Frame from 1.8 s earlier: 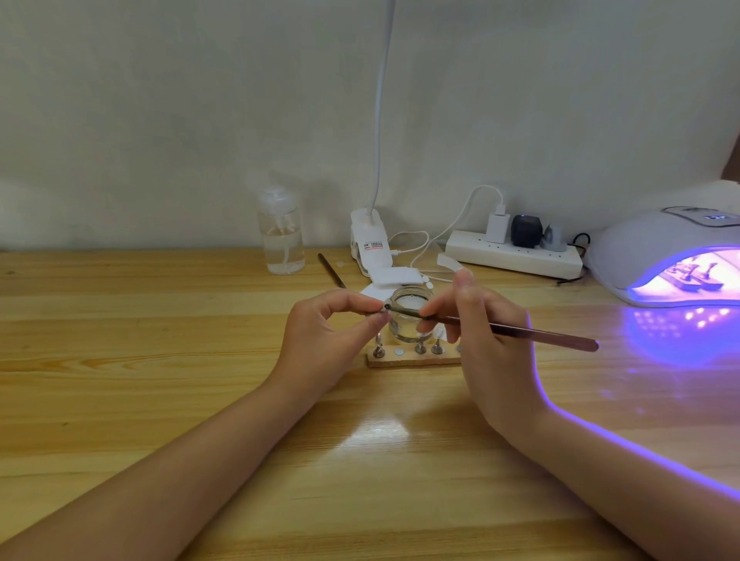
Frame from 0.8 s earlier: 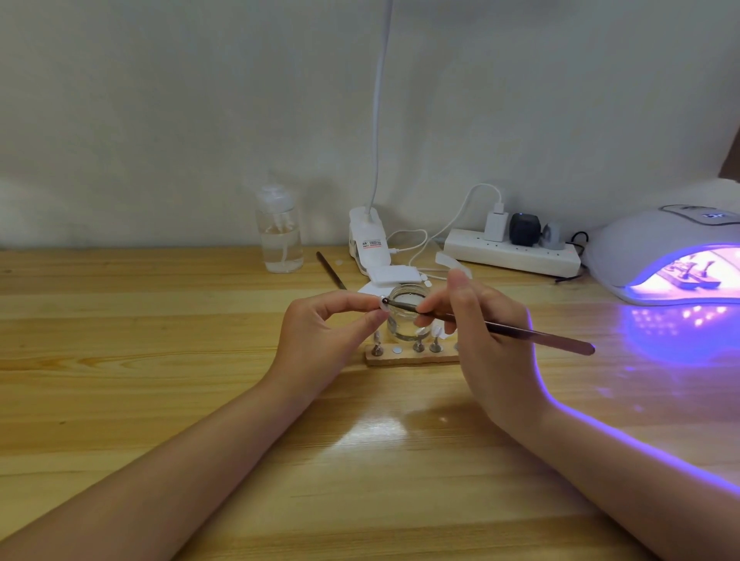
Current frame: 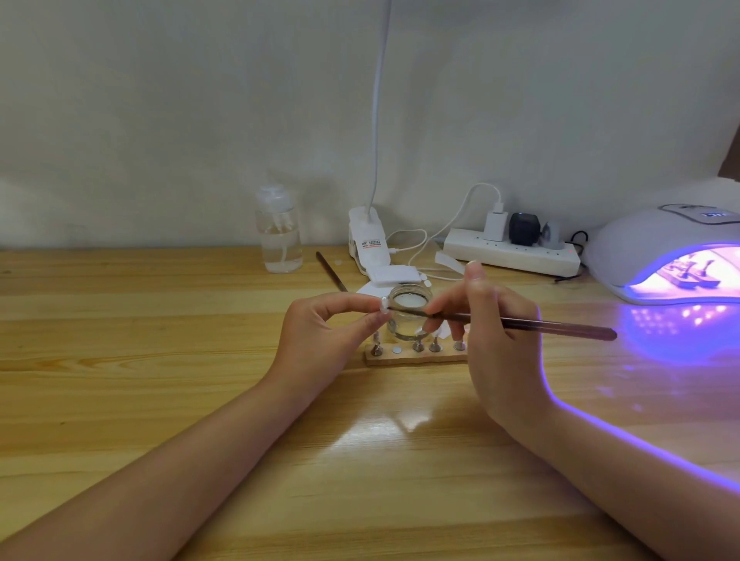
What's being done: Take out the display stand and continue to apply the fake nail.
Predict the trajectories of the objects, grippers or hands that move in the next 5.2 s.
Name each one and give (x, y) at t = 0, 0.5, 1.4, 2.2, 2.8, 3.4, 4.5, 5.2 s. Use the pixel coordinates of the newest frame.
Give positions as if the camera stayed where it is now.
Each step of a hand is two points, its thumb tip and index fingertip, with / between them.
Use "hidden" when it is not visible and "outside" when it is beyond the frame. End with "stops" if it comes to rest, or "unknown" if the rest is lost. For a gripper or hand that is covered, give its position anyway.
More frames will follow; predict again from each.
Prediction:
brown-handled nail brush: (501, 322) (502, 322) (514, 314) (510, 315) (499, 310) (527, 306) (525, 307) (531, 308)
fake nail on metal holder: (383, 307) (384, 306) (388, 309) (391, 311) (391, 313) (392, 321) (397, 338) (387, 343)
left hand: (391, 313)/(389, 302) (389, 312)/(389, 303) (390, 315)/(395, 304) (391, 315)/(396, 308) (390, 318)/(396, 313) (401, 317)/(405, 316) (408, 346)/(408, 327) (406, 364)/(399, 330)
right hand: (465, 263)/(425, 311) (465, 265)/(425, 307) (479, 256)/(436, 309) (474, 254)/(433, 312) (463, 257)/(425, 305) (506, 256)/(461, 298) (505, 262)/(462, 300) (508, 262)/(465, 301)

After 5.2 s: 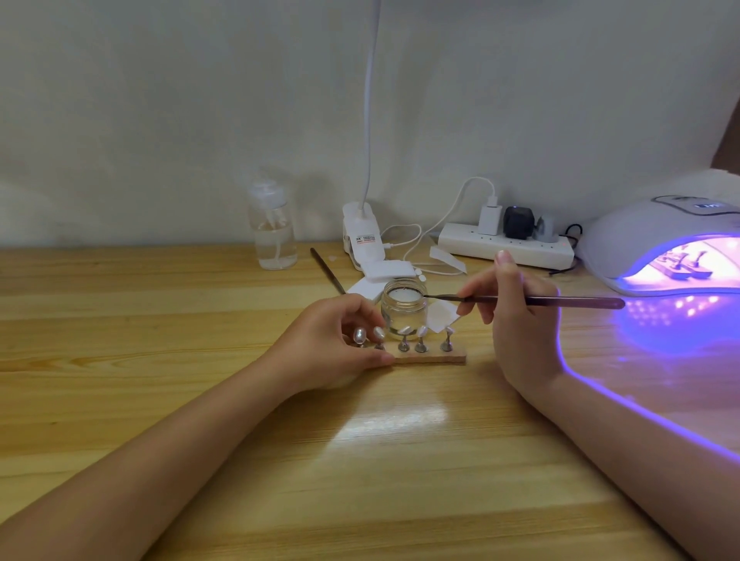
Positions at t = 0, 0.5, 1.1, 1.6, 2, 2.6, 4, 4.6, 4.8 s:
brown-handled nail brush: (523, 301) (521, 303) (518, 304) (509, 301) (509, 281) (433, 250) (490, 248) (494, 248) (480, 288)
fake nail on metal holder: (404, 340) (397, 338) (397, 340) (381, 316) (373, 296) stops
left hand: (399, 358)/(391, 325) (413, 347)/(410, 329) (407, 348)/(407, 343) (391, 313)/(390, 316) (378, 306)/(380, 294) stops
right hand: (499, 255)/(458, 295) (498, 255)/(456, 297) (492, 258)/(453, 295) (453, 262)/(448, 290) (458, 243)/(458, 273) (383, 250)/(414, 277) (461, 221)/(462, 255) (457, 196)/(439, 238) (433, 241)/(408, 270)

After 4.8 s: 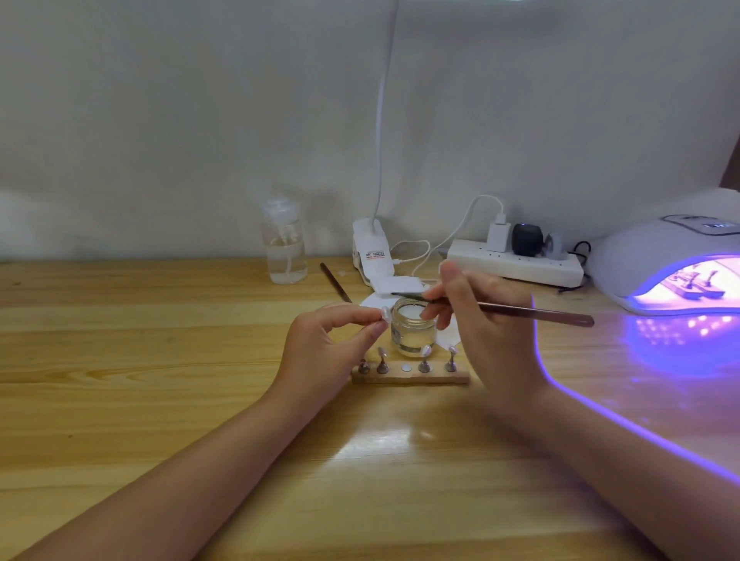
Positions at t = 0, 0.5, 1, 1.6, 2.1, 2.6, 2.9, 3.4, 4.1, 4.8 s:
brown-handled nail brush: (493, 308) (480, 319) (480, 320) (482, 323) (493, 317) (487, 319) (495, 315) (492, 316) (492, 313) (497, 309)
right hand: (446, 260)/(421, 288) (438, 274)/(410, 304) (438, 276)/(411, 303) (440, 277)/(409, 308) (448, 266)/(420, 307) (443, 272)/(416, 311) (449, 268)/(421, 305) stops

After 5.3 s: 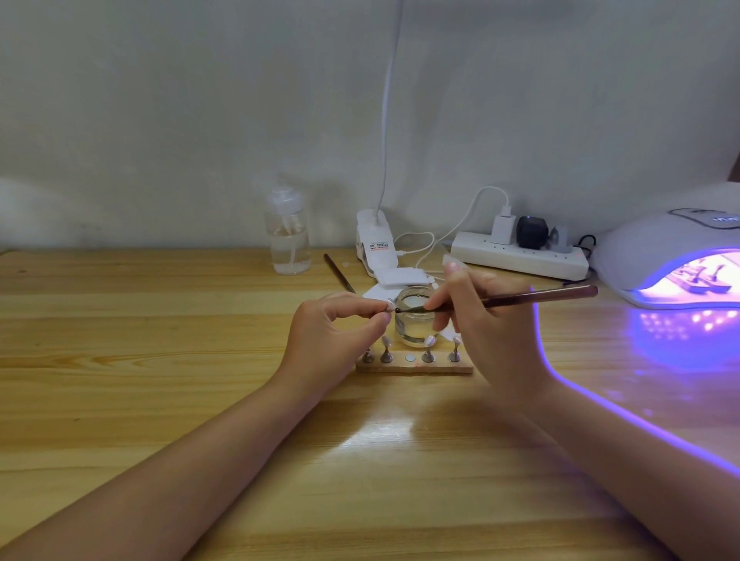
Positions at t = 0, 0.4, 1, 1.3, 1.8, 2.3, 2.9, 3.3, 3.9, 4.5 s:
right hand: (446, 261)/(424, 300) (436, 264)/(412, 298) (438, 259)/(411, 294) (453, 257)/(428, 300) (446, 257)/(425, 302) (442, 259)/(417, 295) stops

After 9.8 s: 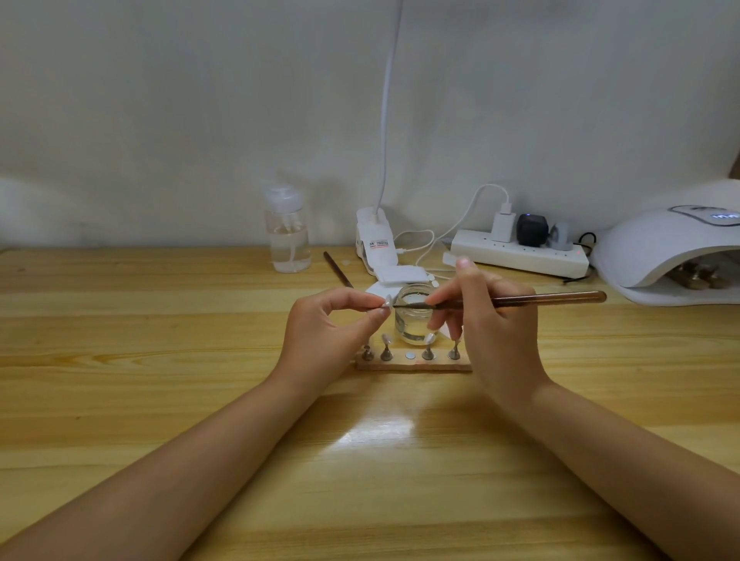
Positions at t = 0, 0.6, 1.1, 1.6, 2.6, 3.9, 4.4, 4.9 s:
brown-handled nail brush: (499, 302) (494, 304) (495, 307) (491, 310) (489, 299) (522, 289) (455, 313) (463, 315)
fake nail on metal holder: (387, 303) (388, 304) (387, 305) (385, 305) (389, 299) (390, 298) (400, 309) (410, 311)
left hand: (390, 307)/(390, 304) (391, 310)/(391, 305) (390, 309)/(390, 305) (388, 309)/(391, 303) (388, 307)/(395, 286) (394, 310)/(400, 293) (407, 321)/(413, 295) (414, 345)/(405, 300)
right hand: (457, 257)/(425, 294) (452, 259)/(419, 294) (448, 266)/(418, 303) (443, 266)/(415, 305) (449, 255)/(416, 283) (507, 237)/(434, 270) (391, 323)/(403, 289) (402, 317)/(413, 294)

